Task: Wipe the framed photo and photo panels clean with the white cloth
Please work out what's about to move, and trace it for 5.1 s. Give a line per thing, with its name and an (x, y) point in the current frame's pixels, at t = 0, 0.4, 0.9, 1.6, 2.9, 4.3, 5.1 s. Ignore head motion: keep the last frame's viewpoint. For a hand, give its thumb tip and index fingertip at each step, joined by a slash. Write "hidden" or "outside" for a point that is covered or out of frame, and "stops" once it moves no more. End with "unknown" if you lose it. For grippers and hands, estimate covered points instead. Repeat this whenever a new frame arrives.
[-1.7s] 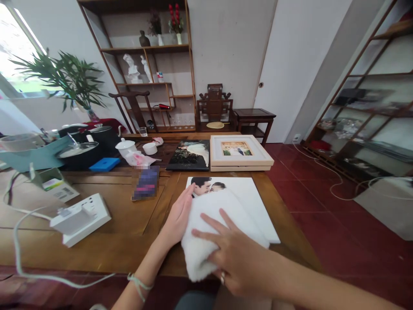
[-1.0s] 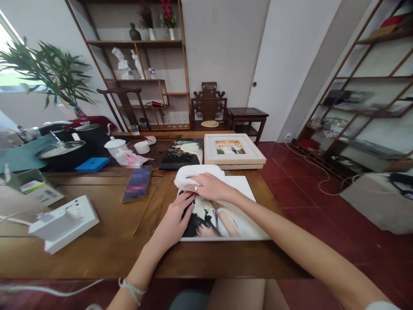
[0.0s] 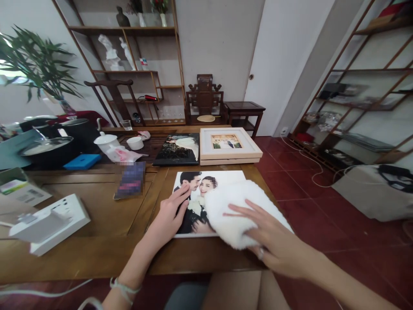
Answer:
white fluffy cloth: (244, 214) (236, 174) (241, 212) (243, 223) (224, 178) (230, 229) (206, 217)
left hand: (189, 201)/(195, 191) (187, 202)/(194, 194) (188, 202)/(195, 194) (188, 202)/(195, 194) (184, 200)/(194, 190) (184, 200)/(195, 189) (177, 192)/(187, 183)
right hand: (256, 245)/(238, 245) (231, 191)/(222, 188) (250, 242)/(232, 241) (248, 254)/(224, 251) (218, 195)/(206, 191) (221, 271)/(210, 261) (204, 254)/(191, 248)

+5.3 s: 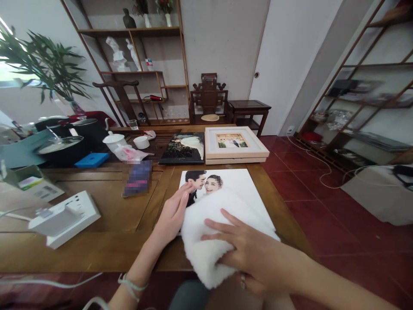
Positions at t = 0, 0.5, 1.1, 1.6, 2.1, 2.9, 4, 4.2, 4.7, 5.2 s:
white fluffy cloth: (225, 234) (222, 176) (239, 175) (259, 230) (239, 171) (239, 177) (231, 172) (232, 187) (229, 191) (225, 201)
left hand: (189, 193)/(197, 186) (196, 201)/(200, 190) (195, 201)/(201, 192) (195, 200)/(198, 187) (196, 201)/(198, 188) (196, 201)/(199, 187) (193, 199)/(199, 186) (191, 197)/(199, 186) stops
right hand: (228, 277)/(208, 266) (213, 182)/(207, 185) (232, 181)/(225, 180) (271, 267)/(250, 262) (233, 183)/(227, 177) (235, 191)/(228, 186) (222, 184)/(216, 181) (226, 208)/(217, 203) (224, 213)/(215, 207) (220, 229)/(210, 222)

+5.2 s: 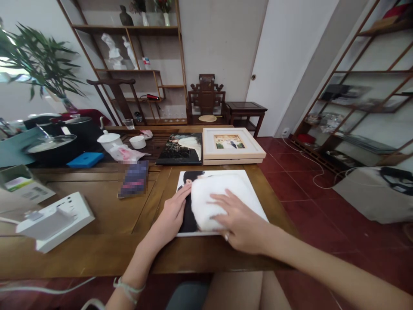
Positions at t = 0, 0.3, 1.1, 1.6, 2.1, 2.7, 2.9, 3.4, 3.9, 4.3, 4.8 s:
white fluffy cloth: (223, 201) (225, 215) (213, 215) (237, 191) (202, 175) (256, 223) (252, 220) (238, 176) (240, 226) (235, 173) (244, 230)
left hand: (187, 200)/(196, 188) (187, 199)/(197, 187) (185, 190)/(191, 181) (194, 205)/(200, 195) (194, 205)/(200, 198) stops
right hand: (218, 230)/(208, 224) (220, 251)/(208, 242) (210, 251)/(196, 246) (234, 210)/(226, 207) (192, 182)/(190, 184) (261, 249)/(244, 242) (261, 251)/(244, 245) (232, 190)/(225, 186) (244, 264)/(227, 252) (226, 186)/(219, 181) (249, 267)/(231, 258)

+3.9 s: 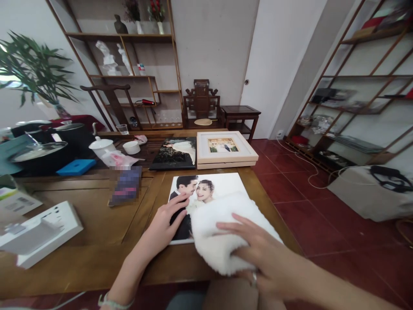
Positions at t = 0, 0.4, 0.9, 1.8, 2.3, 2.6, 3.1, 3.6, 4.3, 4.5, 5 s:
white fluffy cloth: (232, 232) (227, 178) (236, 235) (232, 235) (216, 183) (233, 244) (217, 186) (224, 232) (197, 180) (223, 180) (243, 210)
left hand: (187, 211)/(193, 205) (186, 211)/(192, 205) (187, 211)/(192, 205) (187, 211)/(193, 205) (187, 211)/(194, 204) (187, 211)/(193, 205) (179, 204)/(185, 190) (185, 208)/(189, 195) (187, 213)/(193, 203) stops
right hand: (236, 271)/(219, 259) (219, 191)/(212, 186) (241, 275)/(223, 266) (227, 279)/(211, 263) (204, 198)/(197, 195) (226, 284)/(214, 275) (202, 204)/(196, 199) (229, 267)/(212, 265) (185, 190)/(182, 191) (214, 192)/(207, 188) (245, 236)/(237, 234)

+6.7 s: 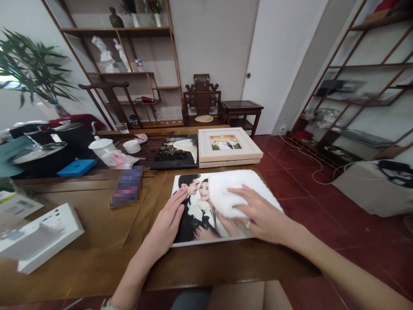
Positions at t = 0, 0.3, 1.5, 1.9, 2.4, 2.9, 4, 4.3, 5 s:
white fluffy cloth: (243, 194) (242, 227) (228, 178) (241, 207) (224, 189) (233, 234) (233, 250) (229, 192) (236, 207)
right hand: (238, 218)/(229, 216) (247, 266)/(228, 254) (225, 193)/(215, 188) (249, 235)/(228, 231) (223, 207)/(210, 204) (236, 271)/(214, 262) (235, 300)/(207, 287) (217, 213)/(206, 206) (237, 234)/(224, 229)

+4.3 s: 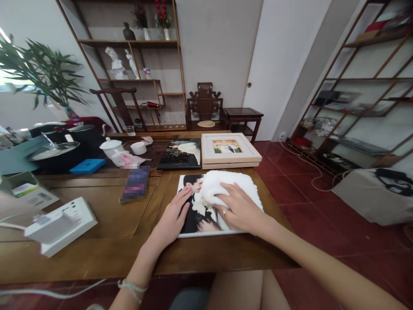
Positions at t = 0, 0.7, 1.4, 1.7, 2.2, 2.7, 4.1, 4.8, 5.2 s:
white fluffy cloth: (230, 190) (236, 203) (208, 180) (242, 182) (246, 207) (239, 187) (237, 212) (247, 231) (226, 180)
left hand: (189, 203)/(196, 190) (195, 206)/(199, 196) (194, 207)/(199, 198) (194, 206)/(199, 196) (193, 206)/(196, 192) stops
right hand: (219, 208)/(209, 202) (237, 226)/(225, 223) (204, 191)/(195, 190) (238, 195)/(231, 193) (251, 231)/(235, 228) (240, 206)/(229, 205) (252, 237)/(231, 236) (255, 250)/(231, 249) (221, 193)/(212, 191)

